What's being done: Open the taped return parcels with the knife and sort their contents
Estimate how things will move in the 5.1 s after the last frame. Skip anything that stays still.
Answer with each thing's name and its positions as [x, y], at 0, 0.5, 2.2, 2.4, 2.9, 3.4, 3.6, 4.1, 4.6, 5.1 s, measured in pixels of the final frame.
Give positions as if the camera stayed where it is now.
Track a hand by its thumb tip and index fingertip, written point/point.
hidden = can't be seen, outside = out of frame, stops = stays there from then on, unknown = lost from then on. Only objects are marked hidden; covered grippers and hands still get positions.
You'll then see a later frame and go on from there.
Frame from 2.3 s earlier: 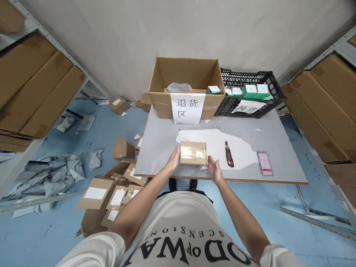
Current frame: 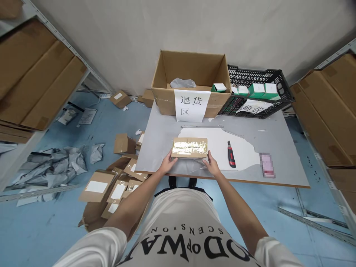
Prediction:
left hand: [177, 158]/[175, 148] [176, 158]/[176, 152] [176, 163]/[175, 152] [178, 158]/[179, 151] [180, 144]/[179, 146] [180, 141]/[178, 145] [180, 141]/[178, 145] [185, 152]/[178, 141] [194, 165]/[191, 150] [194, 165]/[191, 151]
right hand: [203, 161]/[209, 150] [204, 159]/[201, 156] [206, 166]/[209, 154] [205, 162]/[206, 154] [208, 148]/[211, 154] [205, 144]/[209, 149] [206, 143]/[209, 149] [228, 153]/[232, 149] [229, 160]/[232, 152] [231, 161]/[231, 153]

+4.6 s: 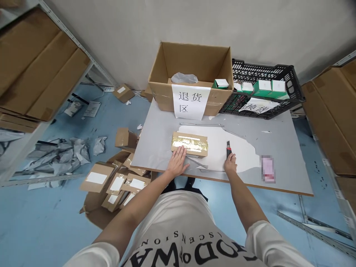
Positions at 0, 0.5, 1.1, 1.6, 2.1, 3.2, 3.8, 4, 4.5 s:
red and black utility knife: [229, 151] [226, 152] [223, 145] [179, 139] [173, 141] [174, 143] [206, 145] [216, 147] [228, 153]
right hand: [227, 161]/[231, 153] [229, 162]/[229, 153] [224, 155]/[225, 145] [193, 142]/[185, 133] [184, 143]/[183, 138] [185, 143]/[181, 140] [213, 147]/[206, 143] [223, 149]/[215, 146] [235, 157]/[228, 151]

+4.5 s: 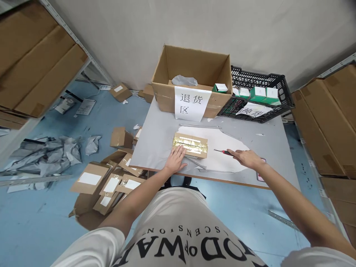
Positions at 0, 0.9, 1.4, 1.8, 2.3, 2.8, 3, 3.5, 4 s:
red and black utility knife: [228, 153] [218, 158] [216, 158] [217, 158] [219, 165] [220, 170] [221, 163] [217, 157] [217, 156]
left hand: [187, 164]/[186, 149] [189, 158]/[193, 136] [190, 157]/[194, 136] stops
right hand: [234, 157]/[227, 151] [218, 159]/[217, 151] [217, 158]/[215, 150] [217, 158]/[214, 151] [219, 165]/[216, 157] [221, 171]/[218, 163] [222, 165]/[220, 157] [217, 158]/[215, 150] [217, 157]/[214, 150]

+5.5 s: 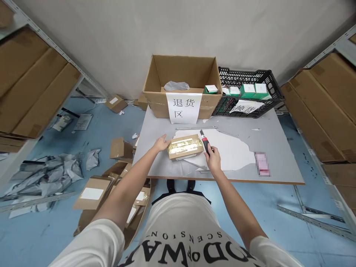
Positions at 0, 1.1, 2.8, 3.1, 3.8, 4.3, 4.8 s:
small taped cardboard parcel: [185, 147] [183, 149] hidden [182, 152] [182, 151] [181, 141] [180, 141]
red and black utility knife: [206, 144] [185, 134] [185, 138] [186, 140] [214, 160] [209, 150] [206, 151]
left hand: [171, 142]/[166, 135] [169, 158]/[168, 155] unknown
right hand: [206, 153]/[208, 144] [191, 138]/[185, 131] [188, 143]/[184, 140] [188, 144]/[184, 141] [216, 162]/[212, 158] [211, 151]/[209, 146] [206, 151]/[204, 147]

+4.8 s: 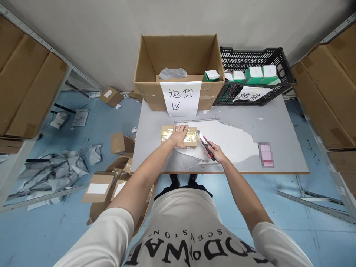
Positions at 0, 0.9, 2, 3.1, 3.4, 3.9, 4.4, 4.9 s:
red and black utility knife: [207, 146] [211, 150] hidden [226, 143] [226, 143] [221, 147] stops
left hand: [186, 149]/[189, 125] [185, 149]/[189, 126] [186, 151]/[189, 126] [186, 151]/[186, 129] [186, 151]/[186, 129] [182, 160]/[174, 141] [181, 162]/[175, 142] [180, 164]/[174, 143]

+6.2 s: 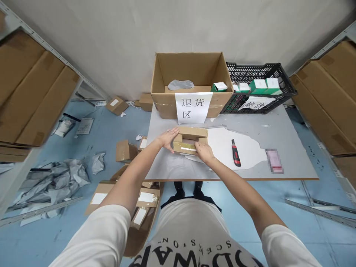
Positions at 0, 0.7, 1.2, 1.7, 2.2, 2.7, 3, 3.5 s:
left hand: [173, 153]/[180, 131] [175, 153]/[179, 131] [191, 150]/[176, 132] [179, 142]/[179, 134] [171, 142]/[169, 141] [180, 142]/[182, 133] [186, 158]/[186, 157] [184, 158]/[184, 157]
right hand: [196, 154]/[196, 148] [199, 164]/[194, 157] [202, 145]/[204, 138] [200, 145]/[204, 137] [213, 142]/[212, 140] [196, 146]/[192, 144] [193, 151]/[189, 145] [191, 145]/[187, 143]

